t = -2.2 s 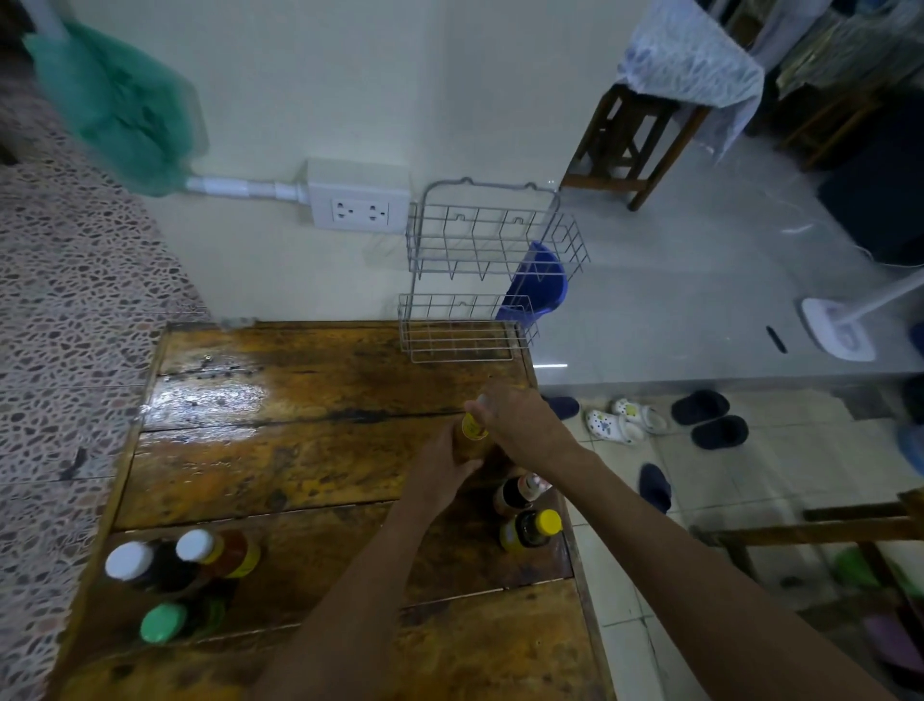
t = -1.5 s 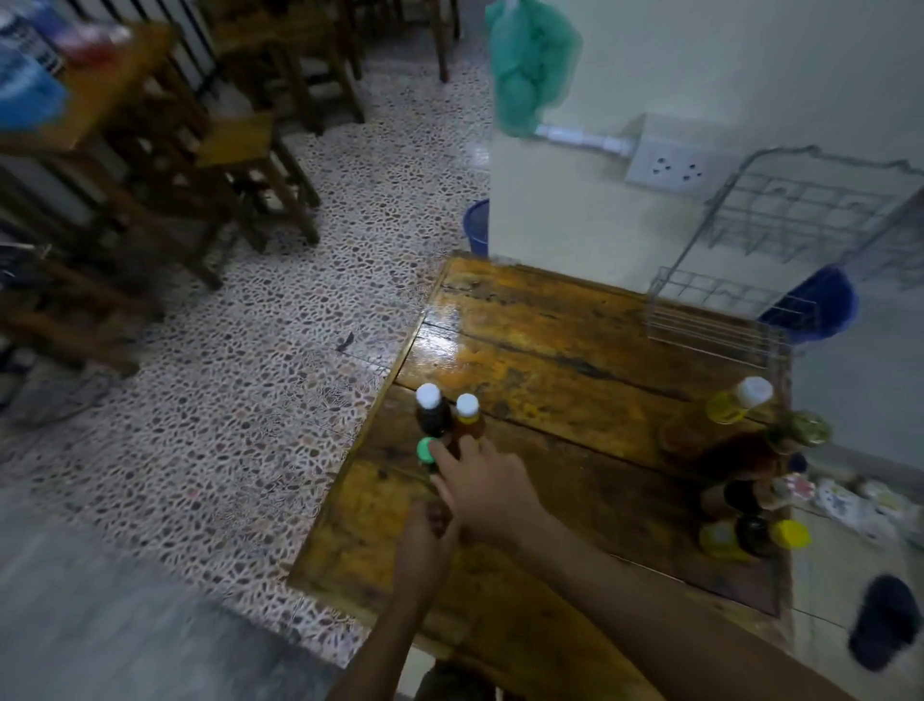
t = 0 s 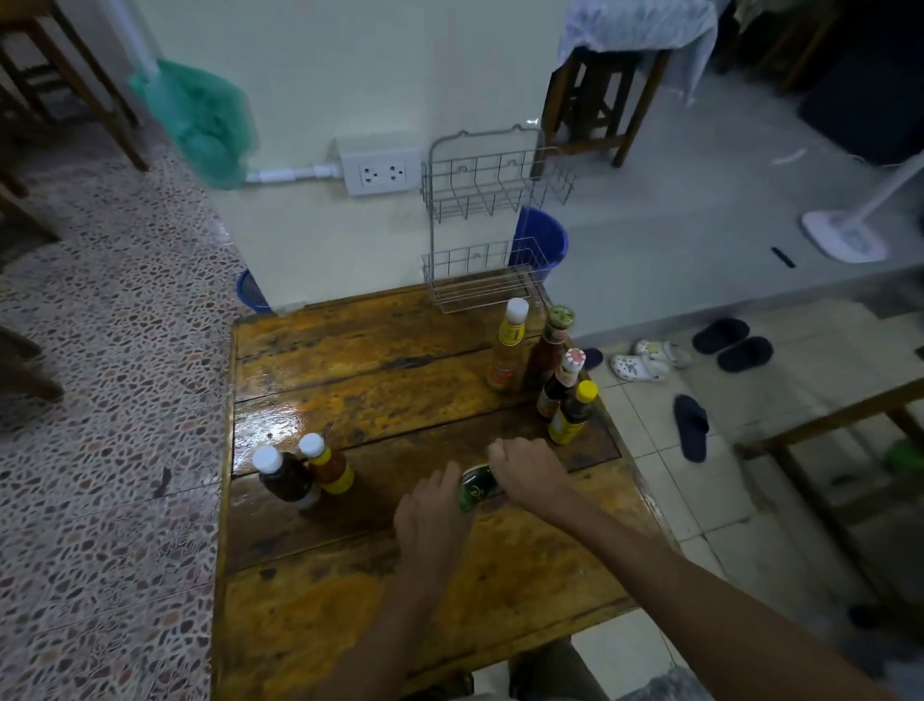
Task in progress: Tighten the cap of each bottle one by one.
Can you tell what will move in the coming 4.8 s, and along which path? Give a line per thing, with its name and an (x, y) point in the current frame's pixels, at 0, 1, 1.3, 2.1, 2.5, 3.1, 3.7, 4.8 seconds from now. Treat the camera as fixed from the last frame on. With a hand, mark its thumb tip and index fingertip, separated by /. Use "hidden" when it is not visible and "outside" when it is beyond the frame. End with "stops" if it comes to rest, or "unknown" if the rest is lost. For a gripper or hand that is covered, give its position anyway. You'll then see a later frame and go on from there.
small green-capped bottle: (478, 486) (481, 481) (492, 482) (502, 393) (512, 392) stops
small amber bottle with white cap and yellow label: (328, 465) (328, 465) (328, 465) (328, 465) (328, 465) (328, 465) (319, 462) (463, 479)
left hand: (477, 503)/(463, 487) (498, 497)/(479, 475) (509, 494)/(484, 478) (509, 404)/(504, 392) (516, 403)/(511, 391) (496, 423)/(491, 413) (368, 501)/(343, 491) (467, 510)/(437, 463)
right hand: (499, 460)/(501, 446) (492, 443)/(508, 455) (529, 480)/(529, 460) (514, 401)/(509, 355) (520, 404)/(524, 358) (490, 413)/(491, 359) (308, 466)/(301, 438) (473, 440)/(502, 443)

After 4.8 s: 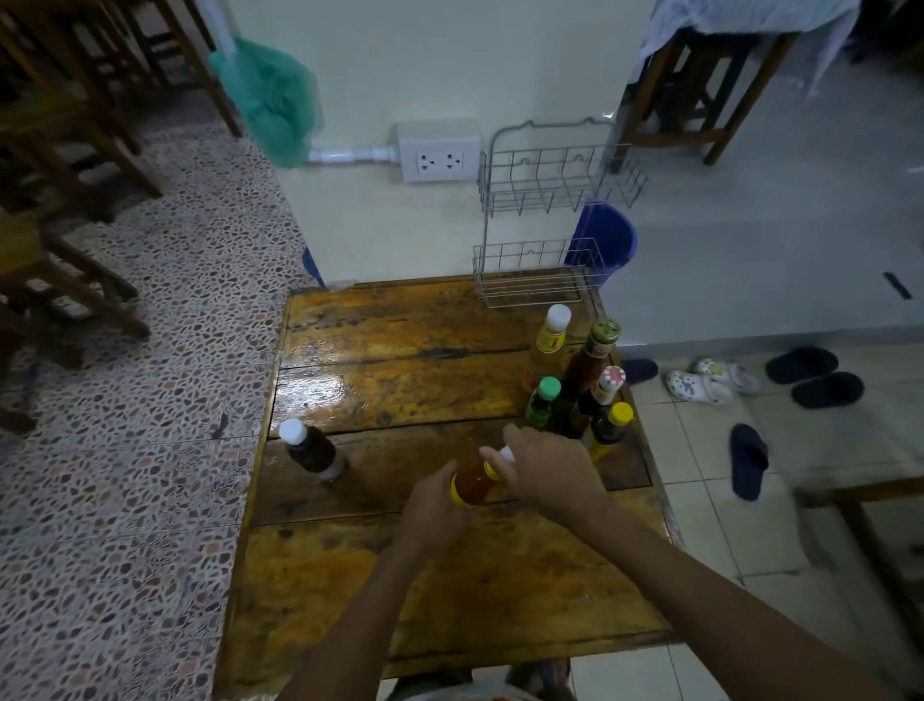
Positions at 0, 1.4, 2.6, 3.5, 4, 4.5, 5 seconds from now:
small amber bottle with white cap and yellow label: (476, 481) (498, 466) (553, 433) (565, 429) stops
dark sauce bottle with white cap: (313, 451) (313, 451) (313, 451) (313, 451) (305, 455) (414, 458) (463, 491)
left hand: (476, 513)/(455, 460) (503, 499)/(487, 461) (570, 457)/(548, 429) (445, 483)/(432, 480) (331, 456)/(317, 441) (431, 484)/(432, 455) (480, 524)/(488, 491)
right hand: (488, 447)/(519, 454) (510, 432)/(527, 429) (557, 408)/(563, 391) (450, 411)/(463, 375) (298, 454)/(287, 424) (401, 421)/(422, 421) (472, 468)/(492, 460)

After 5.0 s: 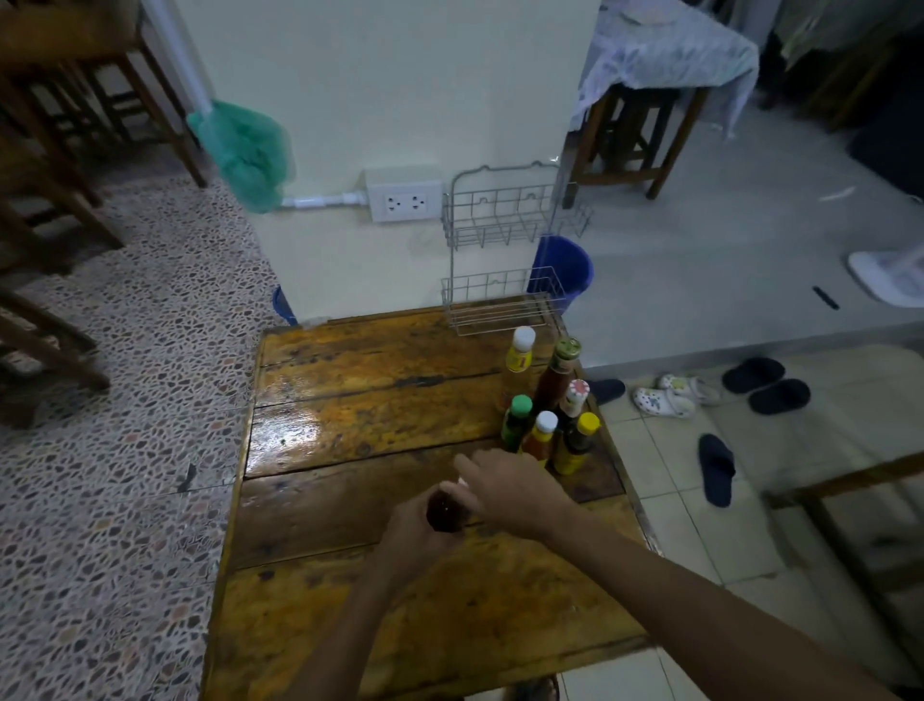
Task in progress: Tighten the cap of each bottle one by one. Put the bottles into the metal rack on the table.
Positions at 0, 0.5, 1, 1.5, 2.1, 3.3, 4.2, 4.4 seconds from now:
dark sauce bottle with white cap: (446, 510) (523, 545) (562, 565) (578, 558) (554, 516) (535, 517) (544, 515) (528, 485)
dark bottle with yellow cap and yellow label: (575, 444) (575, 444) (575, 444) (575, 444) (575, 444) (575, 444) (601, 456) (643, 425)
left hand: (465, 541)/(470, 508) (522, 562)/(514, 535) (573, 601)/(572, 562) (588, 572)/(574, 541) (569, 529)/(561, 507) (557, 543)/(536, 496) (560, 534)/(539, 495) (551, 504)/(519, 467)
right hand: (453, 483)/(472, 475) (554, 507)/(562, 526) (590, 548)/(603, 545) (622, 538)/(622, 536) (574, 515)/(574, 498) (583, 496)/(595, 466) (588, 468)/(597, 448) (634, 418)/(640, 399)

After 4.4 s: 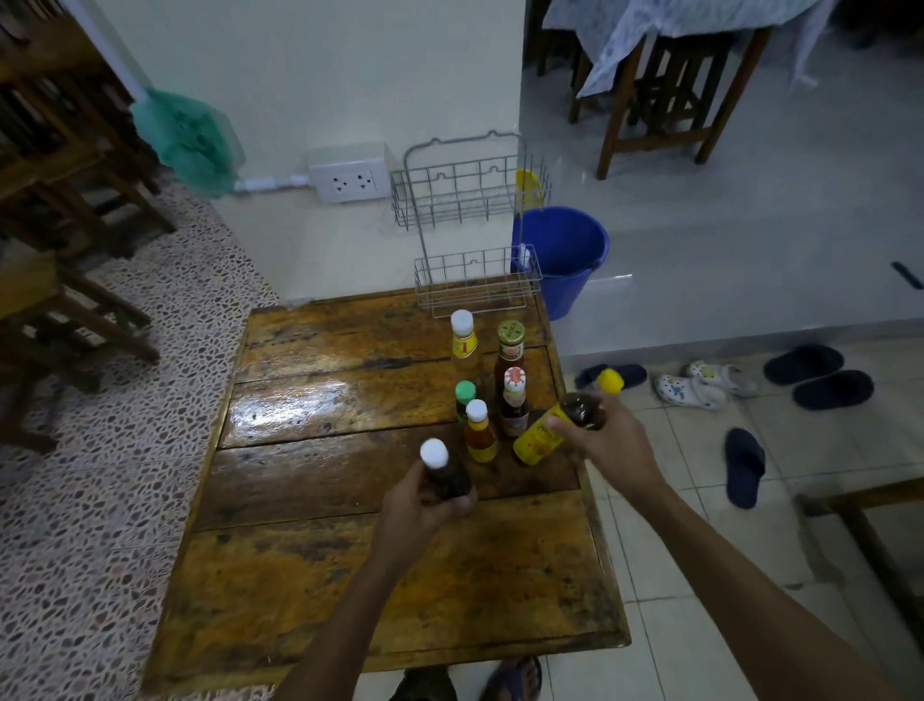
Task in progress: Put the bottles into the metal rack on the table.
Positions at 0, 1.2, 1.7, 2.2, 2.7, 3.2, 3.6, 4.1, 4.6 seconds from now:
dark sauce bottle with white cap: (445, 474) (430, 265) (424, 254) stops
dark bottle with yellow cap and yellow label: (566, 419) (470, 266) (451, 253) stops
left hand: (466, 495)/(443, 454) (437, 274)/(423, 253) (433, 267)/(421, 246) (433, 269)/(417, 252) (428, 265)/(416, 247) (431, 269)/(416, 249) (418, 292)/(398, 278) (467, 456)/(453, 427) (484, 444)/(466, 419)
right hand: (552, 412)/(570, 391) (466, 271)/(464, 250) (444, 258)/(448, 235) (447, 263)/(455, 242) (448, 259)/(450, 243) (452, 266)/(457, 251) (470, 259)/(475, 252) (542, 397)/(549, 380) (517, 410)/(529, 393)

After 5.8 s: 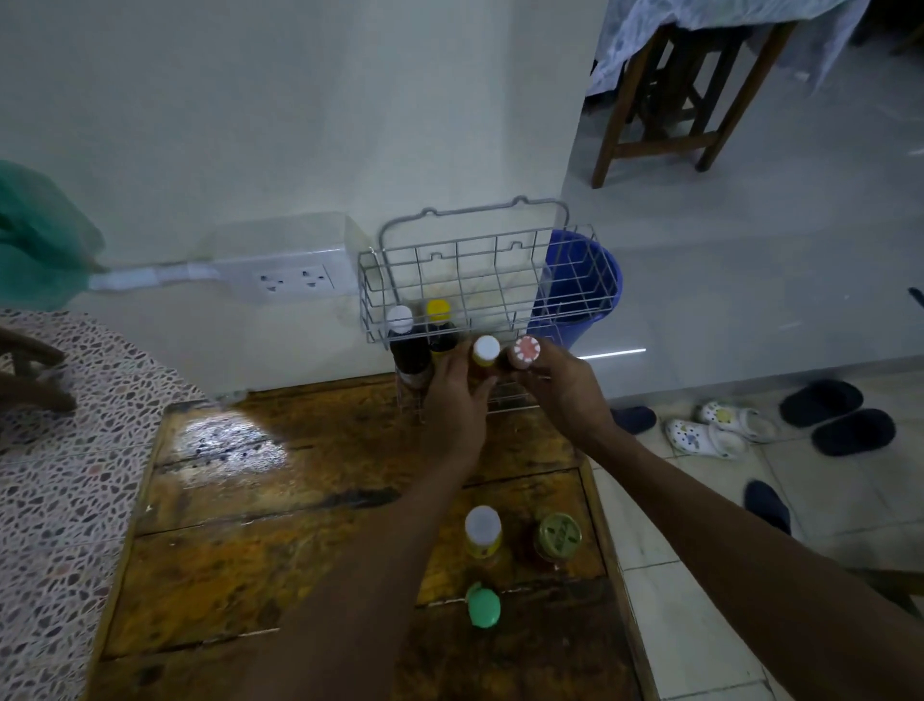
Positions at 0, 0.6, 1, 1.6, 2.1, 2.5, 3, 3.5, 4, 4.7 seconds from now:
small green-capped bottle: (482, 606) (482, 606) (482, 606) (482, 606) (482, 606) (482, 606) (487, 621) (556, 680) (683, 608) (554, 357)
small amber bottle with white cap and yellow label: (484, 364) (475, 347) stops
dark bottle with red-and-white patterned cap: (520, 360) (506, 333) stops
left hand: (493, 376)/(469, 345) (488, 365)/(462, 362) (477, 373)/(457, 353) (482, 378)/(458, 350) (472, 394)/(454, 364) (423, 550)/(422, 523) (480, 633)/(479, 602) (535, 690)/(534, 644) (655, 619)/(644, 554) (543, 385)/(540, 336)
right hand: (518, 370)/(516, 351) (507, 349)/(512, 333) (507, 350)/(514, 333) (506, 354)/(514, 332) (514, 360)/(526, 334) (619, 493)/(623, 481) (490, 650)/(504, 598) (542, 698)/(563, 643) (663, 624)/(675, 563) (550, 361)/(560, 338)

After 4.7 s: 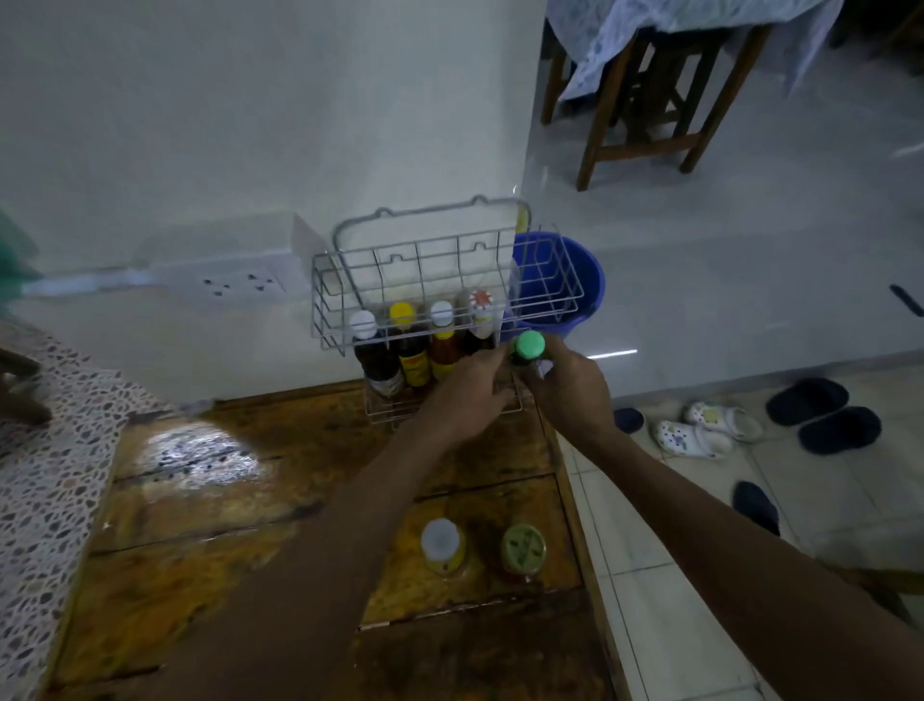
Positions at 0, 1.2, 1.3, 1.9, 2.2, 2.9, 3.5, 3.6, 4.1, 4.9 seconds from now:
tall orange sauce bottle with white cap: (445, 549) (445, 549) (445, 549) (445, 549) (444, 562) (354, 529) (306, 190) (308, 205) (298, 204) (306, 212)
small green-capped bottle: (524, 360) (509, 345) (509, 343) (504, 359) stops
left hand: (513, 389)/(511, 338) (473, 416)/(477, 392) (468, 425)/(473, 399) (412, 547)/(421, 495) (462, 591)/(443, 540) (426, 525)/(360, 473) (328, 228)/(292, 225) (327, 235)/(290, 239) (313, 231)/(287, 194) (320, 263)/(275, 190)
right hand: (520, 364)/(531, 340) (511, 360)/(527, 329) (510, 360)/(527, 333) (555, 515)/(564, 484) (518, 679)/(526, 634) (309, 503)/(396, 399) (289, 198)/(344, 163) (296, 215)/(343, 180) (289, 224)/(333, 183) (323, 280)/(339, 193)

